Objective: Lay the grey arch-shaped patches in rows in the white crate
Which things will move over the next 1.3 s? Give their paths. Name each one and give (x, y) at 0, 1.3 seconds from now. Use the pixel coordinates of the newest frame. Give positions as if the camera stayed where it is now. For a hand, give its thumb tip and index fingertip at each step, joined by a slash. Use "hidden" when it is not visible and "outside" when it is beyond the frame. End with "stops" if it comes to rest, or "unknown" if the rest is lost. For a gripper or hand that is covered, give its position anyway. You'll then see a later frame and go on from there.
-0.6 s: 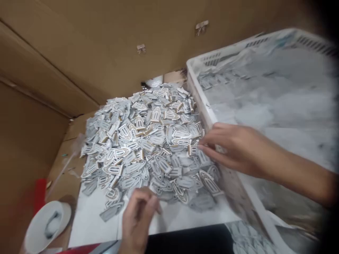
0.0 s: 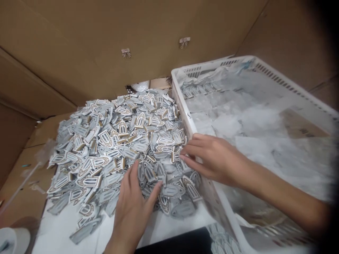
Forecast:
left hand: (157, 181)/(138, 160) (157, 167)/(152, 159)

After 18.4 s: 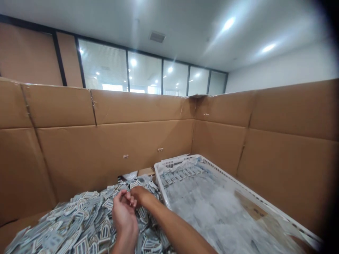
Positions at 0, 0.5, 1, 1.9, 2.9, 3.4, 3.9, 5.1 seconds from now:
bunch of grey arch-shaped patches: hidden hidden hidden (124, 190) (121, 190) (122, 192) (121, 196) (120, 196)
grey arch-shaped patch: hidden hidden hidden hidden hidden hidden (128, 178) (157, 161)
left hand: (124, 190)/(126, 192) (124, 178)/(125, 180) (118, 177)/(120, 178) (112, 183)/(116, 181) (119, 182)/(125, 181) (119, 188)/(122, 184) (116, 190)/(118, 186) (117, 195)/(121, 186)
right hand: (130, 204)/(131, 200) (134, 201)/(133, 200) (134, 200)/(132, 194) (132, 195)/(130, 190) (124, 191)/(120, 185) (117, 187)/(120, 184) (120, 183)/(125, 183) (156, 161)/(158, 165)

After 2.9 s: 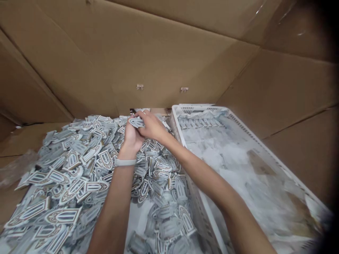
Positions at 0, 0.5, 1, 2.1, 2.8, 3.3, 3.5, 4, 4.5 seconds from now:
grey arch-shaped patch: hidden hidden (144, 112) (181, 100) (183, 114) (184, 123) hidden hidden hidden
grey arch-shaped patch: hidden hidden hidden hidden hidden hidden (163, 114) (166, 108) (196, 125)
left hand: (133, 115)/(140, 114) (133, 120)/(136, 117) (130, 122)/(132, 118) (131, 126)/(134, 119) (130, 125)/(134, 119) (132, 126)/(135, 119) (133, 123)/(137, 117) (135, 121)/(141, 117) (135, 120)/(140, 117)
right hand: (140, 124)/(134, 117) (132, 119)/(134, 116) (136, 116)/(140, 116) (182, 100)/(180, 106) unknown

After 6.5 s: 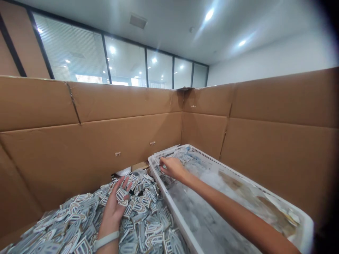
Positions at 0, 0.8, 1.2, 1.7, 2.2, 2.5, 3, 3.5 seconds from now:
grey arch-shaped patch: (158, 165) (180, 173) (179, 175) (177, 175) (177, 176) (177, 176) (176, 174) hidden
right hand: (162, 167)/(160, 165) (186, 176)/(184, 177) (184, 176)/(181, 177) (183, 177)/(181, 178) (183, 177)/(181, 179) (183, 178)/(181, 179) (181, 171)/(178, 172) (173, 190)/(169, 191)

